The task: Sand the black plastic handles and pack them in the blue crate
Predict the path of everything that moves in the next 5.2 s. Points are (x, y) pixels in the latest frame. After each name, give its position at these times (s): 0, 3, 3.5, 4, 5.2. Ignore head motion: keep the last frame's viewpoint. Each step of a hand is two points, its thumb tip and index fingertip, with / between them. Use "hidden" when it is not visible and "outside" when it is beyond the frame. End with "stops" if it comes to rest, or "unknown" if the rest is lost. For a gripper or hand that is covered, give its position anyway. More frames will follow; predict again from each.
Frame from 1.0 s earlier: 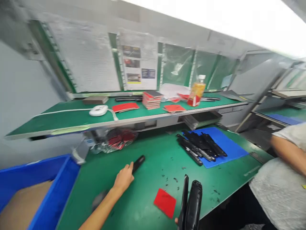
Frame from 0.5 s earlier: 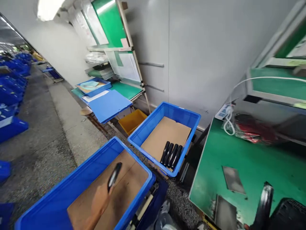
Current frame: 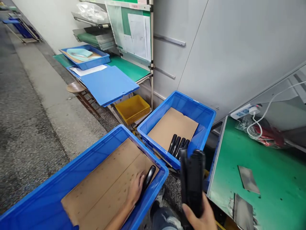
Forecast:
black plastic handle: (148, 180) (165, 190) hidden hidden hidden
bunch of black plastic handles: (193, 182) (158, 181) hidden hidden hidden
right hand: (183, 203)/(189, 188) (175, 220)/(168, 201) outside outside outside

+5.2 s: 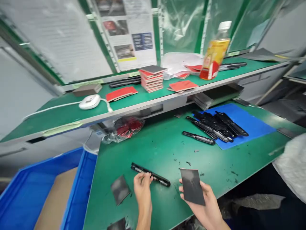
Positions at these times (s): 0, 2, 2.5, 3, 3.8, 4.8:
red and grey sanding pad: (192, 187) (233, 208) (228, 171) (225, 144) outside outside
black plastic handle: (151, 175) outside (195, 212) outside (201, 204) (183, 225)
left hand: (145, 175)/(143, 176) outside/(206, 218) (185, 188)/(185, 179) outside/(186, 204) (183, 179)/(190, 171) (163, 205)/(172, 225)
right hand: (199, 181)/(186, 179) outside/(217, 201) unknown

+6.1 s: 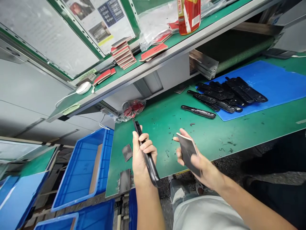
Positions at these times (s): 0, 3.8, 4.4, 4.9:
red and grey sanding pad: (189, 153) (187, 121) (217, 156) (196, 125)
black plastic handle: (146, 152) (152, 123) stops
black plastic handle: (198, 112) hidden (159, 145) (143, 170)
right hand: (194, 150)/(182, 133) (188, 125)/(179, 118) (210, 174)/(210, 151) (207, 142)/(206, 123)

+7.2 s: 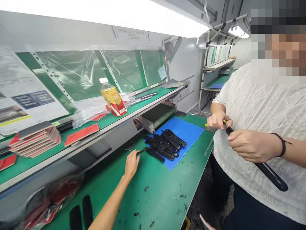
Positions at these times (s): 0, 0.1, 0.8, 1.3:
red and grey sanding pad: (207, 223) outside (136, 201) outside
black plastic handle: (141, 152) (124, 174) (120, 224) outside
left hand: (140, 154)/(139, 151) (124, 174)/(116, 165) unknown
right hand: (214, 193)/(202, 179) (188, 220)/(181, 198) (142, 209)/(132, 198) outside

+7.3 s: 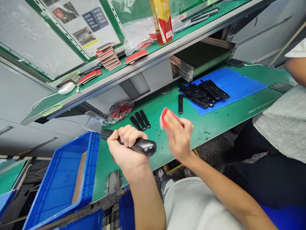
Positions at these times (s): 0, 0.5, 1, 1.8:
red and grey sanding pad: (167, 119) (177, 138) (152, 175) (159, 205)
black plastic handle: (129, 141) (131, 147) (128, 148) (138, 151)
left hand: (119, 132)/(122, 142) (121, 131)/(116, 145) (117, 131)/(114, 146) (130, 130)/(133, 123)
right hand: (151, 177)/(146, 159) (180, 145)/(172, 124) (160, 159)/(156, 148) (167, 218)/(157, 211)

